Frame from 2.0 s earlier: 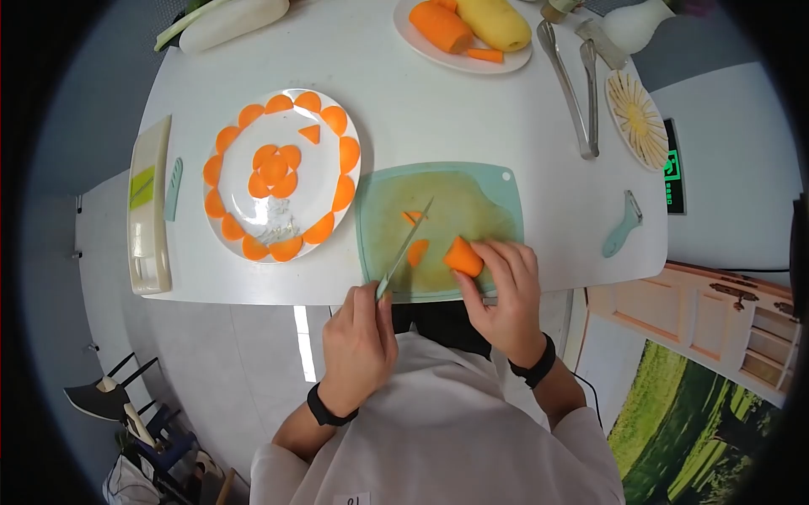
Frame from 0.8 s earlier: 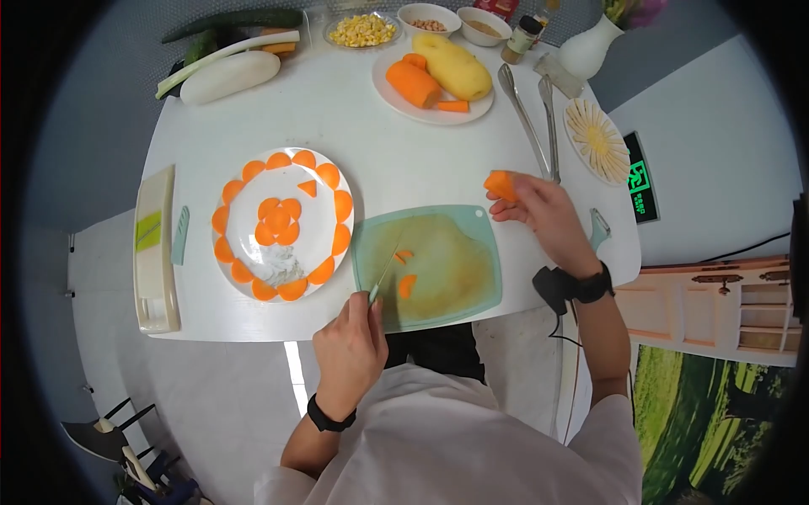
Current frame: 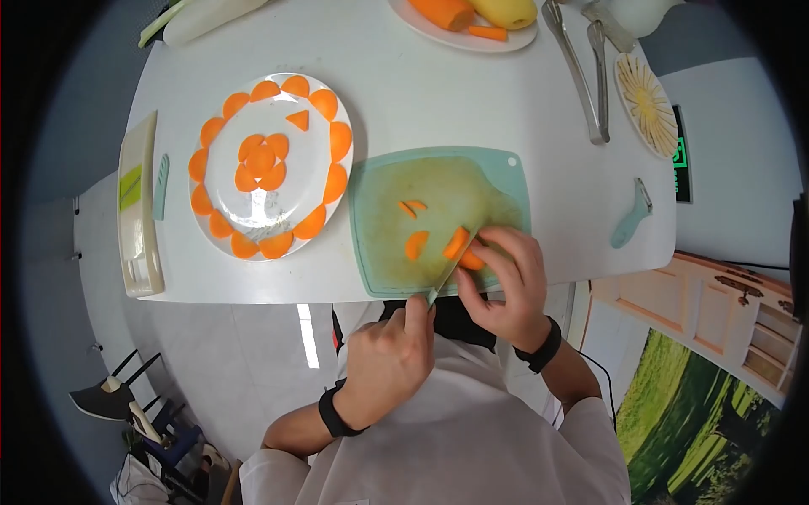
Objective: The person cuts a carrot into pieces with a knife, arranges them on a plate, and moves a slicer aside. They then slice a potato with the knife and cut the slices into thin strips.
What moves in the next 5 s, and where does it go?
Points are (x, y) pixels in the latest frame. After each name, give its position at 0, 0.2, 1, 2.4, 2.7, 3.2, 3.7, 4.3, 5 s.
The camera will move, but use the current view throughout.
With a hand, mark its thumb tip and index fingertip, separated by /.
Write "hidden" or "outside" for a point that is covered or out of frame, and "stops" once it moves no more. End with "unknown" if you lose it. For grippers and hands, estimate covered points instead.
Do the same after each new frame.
left hand: (426, 312)/(417, 305) (425, 315)/(417, 306) (418, 326)/(407, 326) (414, 331)/(403, 339) (419, 331)/(404, 341) (420, 323)/(406, 330) (426, 317)/(409, 325) (429, 315)/(411, 322) (428, 324)/(412, 330)
right hand: (464, 266)/(473, 245) (464, 263)/(465, 251) (463, 263)/(459, 252) (465, 262)/(461, 252) (464, 261)/(460, 252) (464, 262)/(459, 253) (462, 262)/(459, 252) (462, 263)/(460, 254) (459, 271)/(457, 261)

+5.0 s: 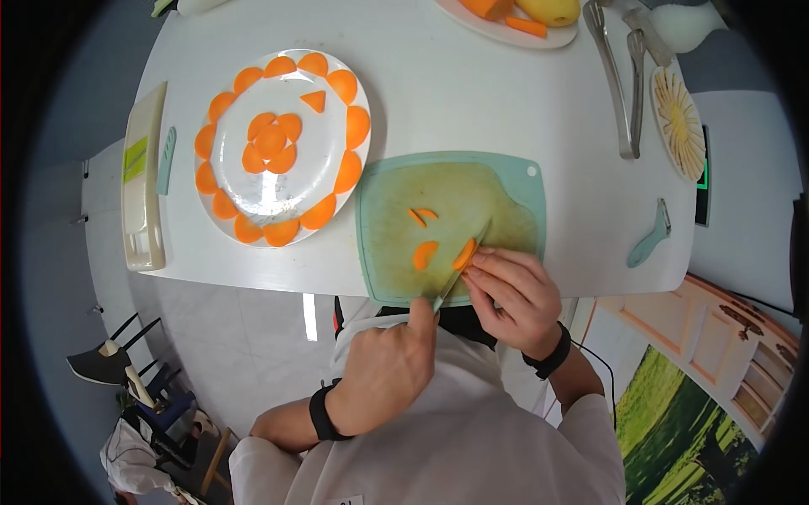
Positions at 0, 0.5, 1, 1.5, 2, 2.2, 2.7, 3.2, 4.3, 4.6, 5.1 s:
knife with teal handle: (456, 276) (454, 276) (446, 291) (420, 276) (436, 275) (436, 274) (442, 273) stops
carrot chunk: (474, 259) (516, 225) (523, 216) (525, 228) stops
carrot slice, triangular: hidden (471, 252) (464, 284) (459, 256) (454, 259) (457, 258) stops
left hand: (432, 326)/(415, 332) (434, 313)/(416, 323) (411, 315)/(401, 318) (391, 320)/(383, 320) (409, 318)/(395, 318) (406, 312)/(397, 318) (414, 313)/(404, 320) stops
right hand: (470, 276)/(469, 267) (517, 246)/(522, 237) (479, 280)/(467, 265) (473, 259)/(478, 247) (468, 272)/(469, 258) (475, 272)/(472, 261) (467, 273)/(478, 261) stops

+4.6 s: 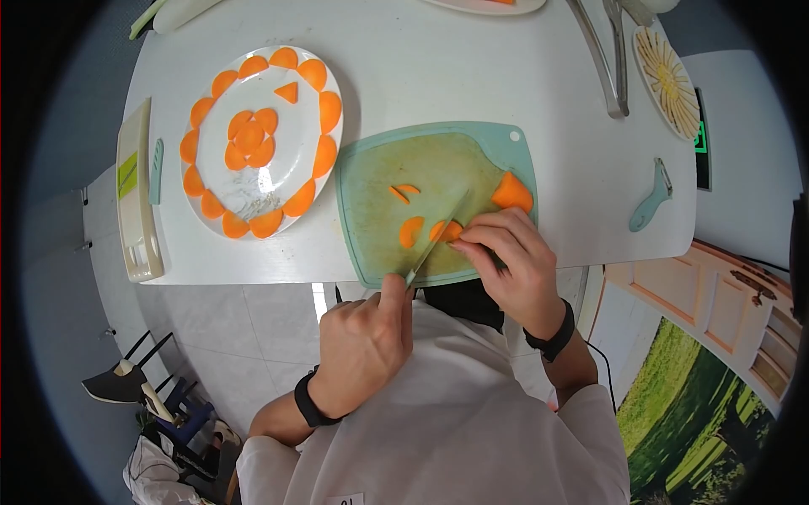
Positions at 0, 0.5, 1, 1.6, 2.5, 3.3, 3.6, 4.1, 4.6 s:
knife with teal handle: (431, 246) (430, 246) (429, 246) (438, 236) (479, 219) (474, 244) stops
thin carrot sliver: hidden hidden hidden (444, 214) (455, 195) (451, 130) stops
left hand: (405, 293)/(392, 305) (404, 294)/(391, 304) (404, 294)/(389, 303) (417, 291)/(400, 292) (435, 251)/(452, 211) (430, 267)/(446, 238) unknown
right hand: (459, 244)/(467, 236) (459, 244)/(468, 235) (461, 242)/(468, 234) (458, 257)/(477, 243) (486, 263)/(495, 242) (496, 280)/(494, 253) stops

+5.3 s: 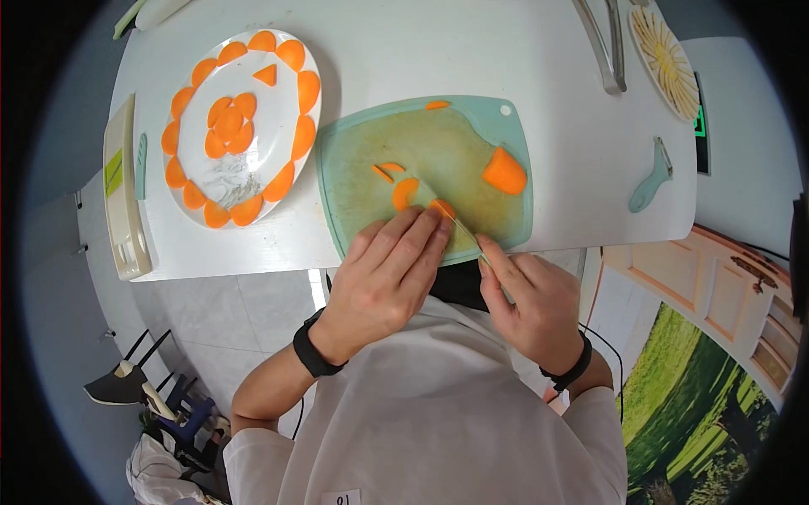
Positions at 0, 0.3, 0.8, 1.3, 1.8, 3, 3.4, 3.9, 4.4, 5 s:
knife with teal handle: (463, 229) (462, 228) (462, 229) (461, 228) (448, 205) (446, 169) (444, 166) (446, 164) (446, 172) (446, 172)
carrot slice, triangular: (440, 210) (439, 209) (440, 210) (440, 210) (438, 209) (430, 229) (431, 233) (428, 238) (390, 274) (198, 99)
left hand: (426, 253)/(439, 224) (423, 254)/(440, 222) (425, 252)/(440, 222) (424, 250)/(443, 222) (419, 253)/(442, 222) (432, 241)/(413, 221) (433, 246)/(410, 230) (429, 248)/(407, 233) (376, 285)/(380, 273) (187, 94)/(195, 89)
right hand: (487, 269)/(481, 238) (487, 267)/(482, 237) (486, 270)/(483, 237) (485, 268)/(484, 237) (475, 243)/(473, 213) (464, 203)/(473, 179) (465, 204)/(472, 180) (468, 205)/(476, 182) (417, 151)/(404, 123) (269, 55)/(266, 46)

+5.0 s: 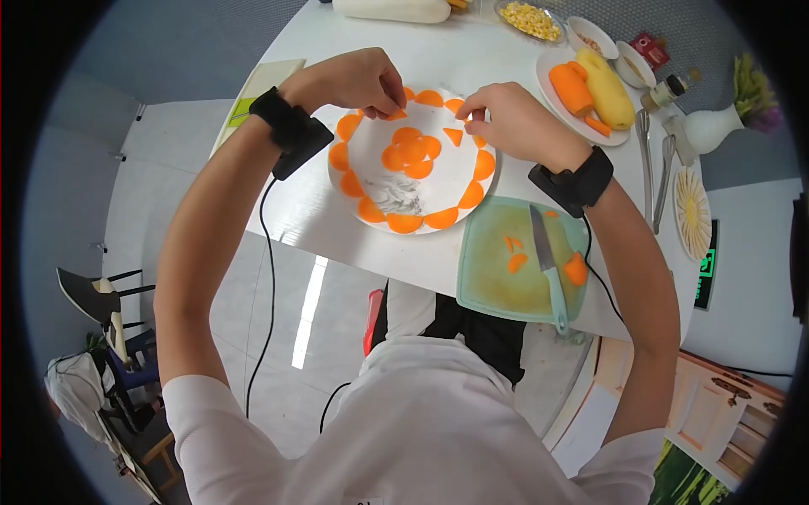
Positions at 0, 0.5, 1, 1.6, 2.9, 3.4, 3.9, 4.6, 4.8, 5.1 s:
right hand: (473, 126)/(467, 115) (472, 124)/(460, 111) (463, 137)/(456, 121) (465, 143)/(457, 126) (469, 143)/(458, 127) (476, 148)/(463, 131) (472, 142)/(456, 130) stops

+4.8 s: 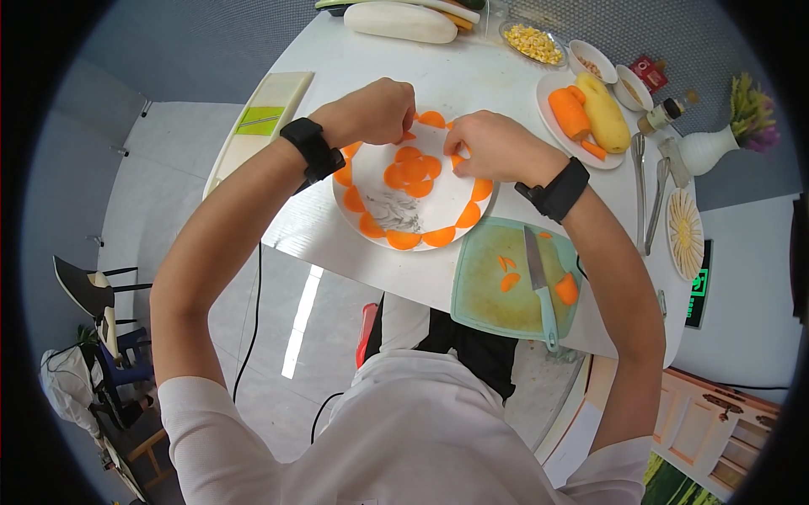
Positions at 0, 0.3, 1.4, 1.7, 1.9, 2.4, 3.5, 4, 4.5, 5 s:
knife with teal handle: (538, 278) (538, 278) (538, 278) (538, 278) (538, 278) (538, 278) (541, 271) (525, 268) (497, 257) (524, 309)
carrot chunk: (566, 289) (566, 289) (566, 289) (566, 289) (566, 289) (566, 289) (568, 296) (558, 295) (561, 294) (540, 302)
thin carrot sliver: hidden hidden hidden hidden hidden hidden (543, 269) (534, 263) (512, 231) (512, 231)
left hand: (401, 137)/(400, 124) (401, 136)/(400, 125) (401, 139)/(402, 126) (401, 137)/(402, 125) (402, 137)/(401, 126) (382, 130)/(381, 117) (522, 321)/(531, 306) (505, 312)/(511, 300) (475, 301)/(483, 276) (502, 328)/(496, 327)
right hand: (468, 167)/(455, 154) (466, 167)/(458, 154) (475, 158)/(456, 142) (472, 163)/(457, 150) (472, 164)/(457, 151) (565, 176)/(567, 172) (559, 304)/(576, 287) (539, 271)/(545, 267) (551, 290)/(566, 276) (532, 310)/(550, 296)

